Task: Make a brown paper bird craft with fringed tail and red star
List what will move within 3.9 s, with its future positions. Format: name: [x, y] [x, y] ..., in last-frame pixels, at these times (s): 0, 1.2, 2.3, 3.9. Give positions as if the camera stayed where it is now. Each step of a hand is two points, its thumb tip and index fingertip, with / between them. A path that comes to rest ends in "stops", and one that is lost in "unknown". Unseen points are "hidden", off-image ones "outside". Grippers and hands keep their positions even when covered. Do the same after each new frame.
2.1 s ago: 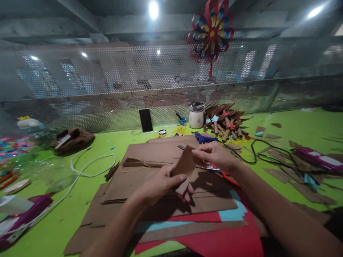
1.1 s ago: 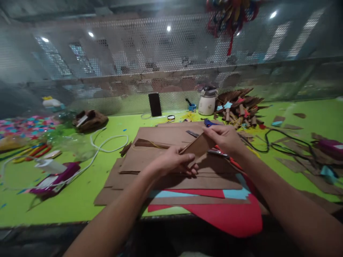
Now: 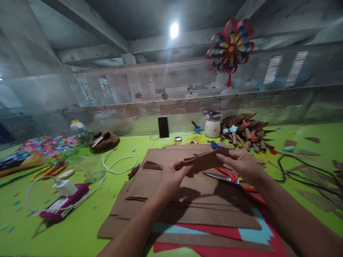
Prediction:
folded brown paper piece: [205, 161] [199, 156] [200, 158] [173, 171]
scissors with red and yellow handles: [238, 183] [238, 183] [238, 183] [248, 186]
left hand: [195, 166]/[196, 165] [192, 162]/[191, 159] [194, 163]/[188, 161] [180, 166]/[185, 166]
right hand: [217, 157]/[210, 156] [218, 149]/[213, 151] [214, 150]/[215, 158] [254, 191]/[239, 176]

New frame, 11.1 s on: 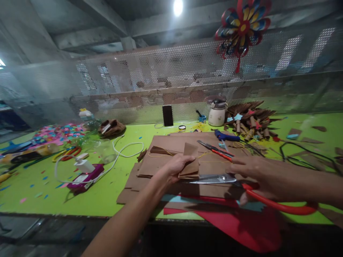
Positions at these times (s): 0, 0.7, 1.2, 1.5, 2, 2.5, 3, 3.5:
folded brown paper piece: [190, 161] [191, 163] [191, 165] [188, 162] [189, 162] [194, 169] [194, 170] [168, 153]
scissors with red and yellow handles: hidden [235, 185] [235, 196] [245, 153] [242, 153] [249, 159] stops
left hand: [196, 159]/[198, 161] [197, 160]/[201, 162] [197, 162]/[200, 165] [192, 155]/[198, 157] [194, 154]/[200, 155] [204, 164]/[206, 163] [204, 164]/[205, 162] [173, 147]/[177, 150]

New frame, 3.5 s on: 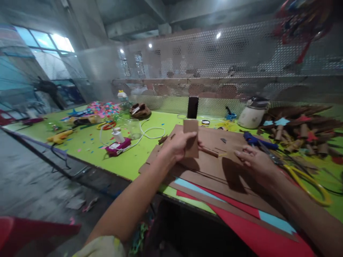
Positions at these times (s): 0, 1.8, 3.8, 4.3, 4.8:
folded brown paper piece: [191, 138] [147, 176] [159, 180] stops
small brown paper rectangle: [233, 153] [233, 175] [230, 174] [229, 172] [229, 167]
left hand: [196, 135]/[200, 138] [145, 160]/[143, 159] unknown
right hand: [234, 152]/[236, 149] [227, 162]/[221, 151] [224, 161]/[218, 156] [226, 163]/[219, 157] [229, 159]/[222, 152]

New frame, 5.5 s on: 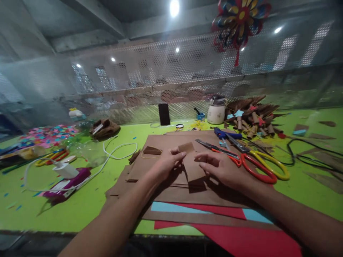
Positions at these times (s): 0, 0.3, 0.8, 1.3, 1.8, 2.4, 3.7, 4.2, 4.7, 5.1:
small brown paper rectangle: [191, 162] [190, 160] [192, 162] [208, 143] [207, 144] [184, 167] [193, 179] stops
rolled brown paper tube: [156, 151] [156, 151] [156, 151] [156, 151] [173, 156] [172, 147] [182, 155] [189, 141] [188, 144] [188, 164]
thin yellow string: [150, 154] [150, 154] [150, 154] [150, 154] [150, 154] [172, 158] [182, 171] [193, 150] [204, 148] [209, 157]
left hand: [190, 154]/[188, 155] [186, 151]/[185, 152] [186, 152]/[183, 156] [163, 139]/[163, 136] [160, 157]/[164, 157] [158, 151]/[163, 151] [171, 164]/[177, 161] [177, 148]/[183, 143] [177, 152]/[181, 148] [179, 168]/[183, 164]
right hand: [202, 165]/[193, 159] [205, 172]/[189, 165] [205, 168]/[192, 167] [212, 149]/[210, 150] [209, 151]/[209, 151] [198, 172]/[189, 170] [210, 179]/[206, 181] [206, 167]/[208, 171] [235, 153]/[231, 154] [247, 150]/[251, 153]

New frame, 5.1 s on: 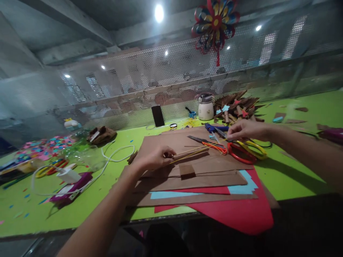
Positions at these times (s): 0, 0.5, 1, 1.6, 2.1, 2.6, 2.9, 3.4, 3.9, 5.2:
small brown paper rectangle: [187, 171] [187, 171] [187, 171] [187, 171] [187, 171] [185, 172] [184, 168] [183, 162] stops
rolled brown paper tube: [181, 157] [181, 162] [179, 162] [174, 162] [172, 164] [169, 166] [168, 167] [169, 169] [176, 169] [163, 169]
thin yellow string: [198, 148] [197, 153] [198, 154] [198, 155] [197, 156] [185, 165] [176, 171] [214, 152] stops
left hand: [173, 161]/[177, 158] [171, 165]/[177, 162] [169, 164]/[175, 162] [169, 165]/[177, 160] [167, 167]/[173, 163] unknown
right hand: [229, 138]/[233, 141] [227, 141]/[231, 145] [229, 146]/[233, 148] [227, 146]/[231, 148] [228, 146]/[231, 148] [195, 176]/[194, 177] [191, 170]/[192, 174] [187, 160]/[187, 162] [187, 162]/[188, 165] [184, 161]/[185, 164]

